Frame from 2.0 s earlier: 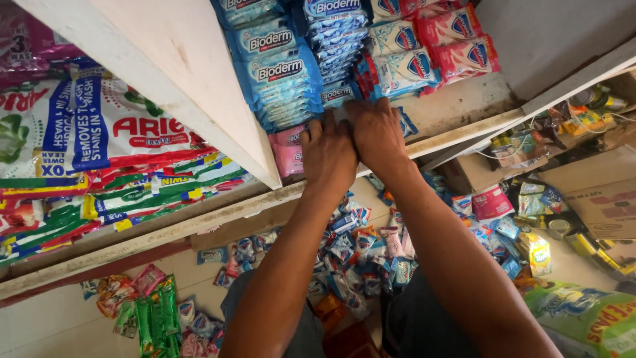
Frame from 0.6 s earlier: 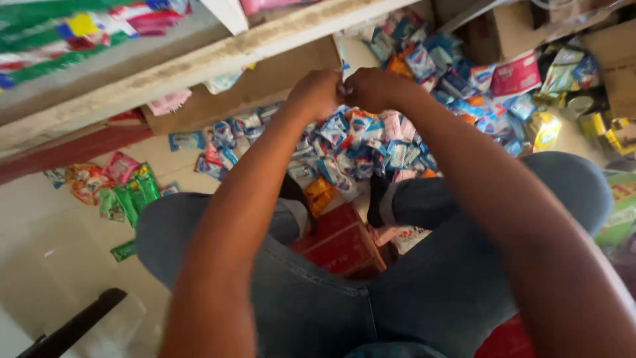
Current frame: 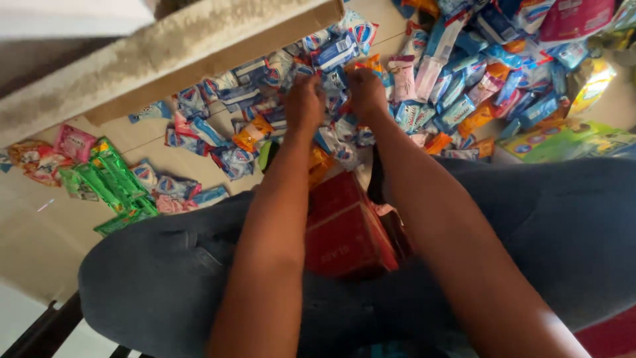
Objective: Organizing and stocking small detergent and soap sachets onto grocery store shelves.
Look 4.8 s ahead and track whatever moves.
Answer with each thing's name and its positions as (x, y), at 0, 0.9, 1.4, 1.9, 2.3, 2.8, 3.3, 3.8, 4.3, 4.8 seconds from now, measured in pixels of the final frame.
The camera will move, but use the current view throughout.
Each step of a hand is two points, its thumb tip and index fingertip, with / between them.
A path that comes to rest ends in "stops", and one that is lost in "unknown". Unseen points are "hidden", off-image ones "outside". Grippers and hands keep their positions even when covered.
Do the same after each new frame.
light blue Bioderm soap sachet: hidden (319, 96) (323, 79) (413, 53) outside outside outside outside outside outside
left hand: (319, 88)/(319, 85) (301, 93)/(298, 106) (292, 75)/(293, 77) (377, 46)/(362, 33) outside outside outside outside outside outside
right hand: (349, 78)/(350, 76) (335, 89)/(336, 88) (341, 67)/(348, 83) (475, 57)/(471, 77) outside outside outside outside outside outside

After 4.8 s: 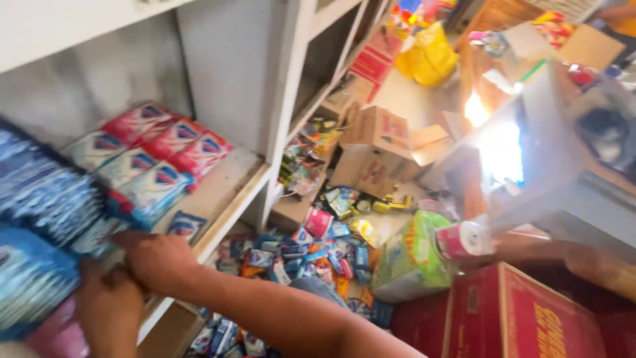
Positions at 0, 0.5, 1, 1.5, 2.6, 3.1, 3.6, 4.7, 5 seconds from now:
light blue Bioderm soap sachet: (97, 237) (100, 230) (95, 235) (98, 237) (70, 229) stops
light blue Bioderm soap sachet: hidden hidden hidden hidden hidden hidden hidden (207, 346) (189, 328)
left hand: (126, 273)/(119, 274) (116, 261)/(99, 251) (117, 262)/(104, 251) (128, 264)/(103, 250) (109, 261)/(74, 251) (196, 317)/(195, 319) (202, 348)/(202, 348) (205, 349)/(186, 345) (183, 335)/(181, 337)
right hand: (132, 261)/(114, 233) (126, 255)/(115, 236) (143, 266)/(152, 260) (134, 248)/(123, 236) (154, 236)/(149, 229) (199, 312)/(210, 308) (217, 332)/(222, 327) (206, 346)/(202, 336) (199, 321)/(203, 306)

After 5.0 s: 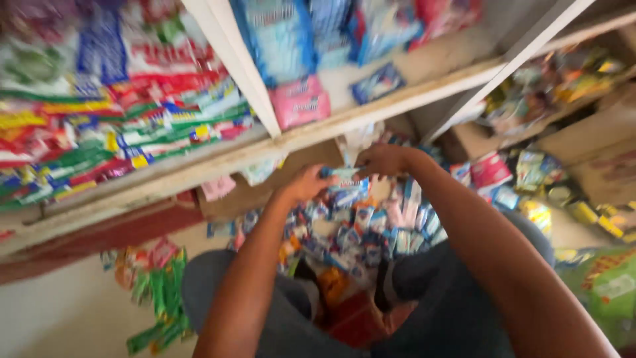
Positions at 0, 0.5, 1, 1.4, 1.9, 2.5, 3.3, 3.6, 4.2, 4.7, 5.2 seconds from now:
light blue Bioderm soap sachet: (344, 179) (351, 113) (346, 87) (343, 73) (338, 60) (332, 52) (331, 40) (335, 39) (343, 44) stops
left hand: (338, 180)/(334, 181) (319, 110)/(332, 131) (315, 96)/(324, 100) (321, 99)/(320, 92) (326, 92)/(320, 84) (325, 96)/(322, 88) (332, 97)/(329, 78) (333, 95)/(326, 72) (349, 178)/(350, 174) (335, 172)/(334, 180) (322, 181)/(321, 181)
right hand: (355, 179)/(360, 172) (372, 97)/(375, 108) (371, 86)/(373, 93) (375, 86)/(374, 82) (363, 69)/(367, 57) (357, 68)/(361, 64) (347, 75)/(351, 55) (349, 75)/(354, 51) (354, 175)/(341, 173) (342, 181)/(343, 177) (341, 177)/(336, 168)

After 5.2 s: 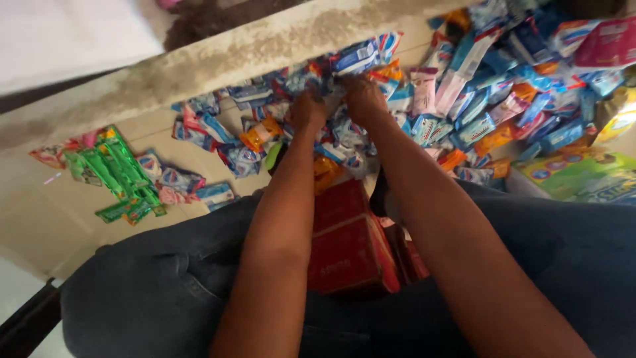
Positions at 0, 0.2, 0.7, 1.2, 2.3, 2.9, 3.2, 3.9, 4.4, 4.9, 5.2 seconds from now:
light blue Bioderm soap sachet: hidden (333, 89) (333, 113) (337, 107) (400, 90) outside outside outside hidden hidden hidden
left hand: (318, 95)/(316, 94) (326, 94)/(321, 91) (323, 105)/(320, 113) (328, 123)/(323, 123) (355, 112)/(359, 106) outside outside outside outside (379, 88)/(382, 81) (409, 121)/(405, 111)
right hand: (345, 99)/(339, 82) (346, 85)/(340, 76) (347, 114)/(345, 110) (370, 114)/(358, 105) (468, 71)/(458, 85) outside outside outside outside (437, 123)/(436, 121) (418, 108)/(430, 111)

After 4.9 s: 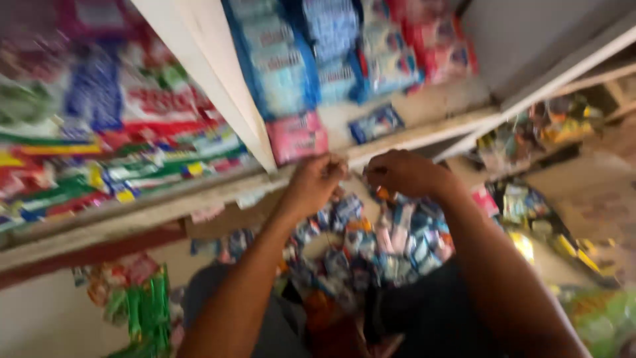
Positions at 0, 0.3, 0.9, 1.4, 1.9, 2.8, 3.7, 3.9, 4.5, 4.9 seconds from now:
light blue Bioderm soap sachet: hidden hidden hidden hidden (352, 200) (359, 160) (356, 111) (354, 93) (354, 66) (345, 54)
left hand: (344, 170)/(345, 168) (362, 185)/(361, 184) (350, 203)/(348, 203) (338, 199)/(339, 200) (339, 199)/(339, 193) (340, 134)/(331, 157) (330, 121)/(330, 126) (336, 113)/(335, 112) (332, 86)/(332, 90) (322, 84)/(322, 85)
right hand: (372, 181)/(373, 183) (367, 182)/(374, 185) (348, 183)/(348, 179) (333, 176)/(336, 167) (356, 193)/(362, 182) (375, 131)/(371, 143) (384, 93)/(381, 105) (389, 90)/(383, 93) (386, 69)/(387, 67) (370, 67)/(376, 58)

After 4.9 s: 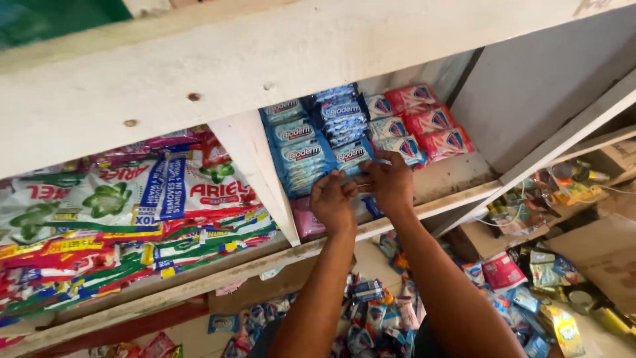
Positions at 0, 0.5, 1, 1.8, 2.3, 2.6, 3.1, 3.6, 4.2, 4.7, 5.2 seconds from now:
light blue Bioderm soap sachet: (351, 154) (351, 155) (353, 152) (365, 147) stops
light blue Bioderm soap sachet: hidden hidden hidden hidden hidden hidden hidden (365, 256) (368, 222) (361, 209) (367, 207)
left hand: (334, 175)/(334, 176) (333, 174)/(326, 179) (333, 173)/(326, 179) (376, 200)/(379, 212) (370, 254)/(369, 255) (365, 284)/(364, 286) (358, 276)/(354, 278) (366, 253)/(367, 263) (352, 214)/(354, 223) (334, 198)/(341, 205) (337, 199)/(344, 215)
right hand: (371, 163)/(376, 154) (369, 164)/(373, 151) (377, 162)/(380, 151) (403, 218)/(391, 217) (386, 257)/(387, 256) (367, 230)/(367, 219) (356, 253)/(361, 254) (366, 268)/(374, 274) (385, 205)/(385, 215) (379, 181)/(381, 194) (389, 182)/(390, 191)

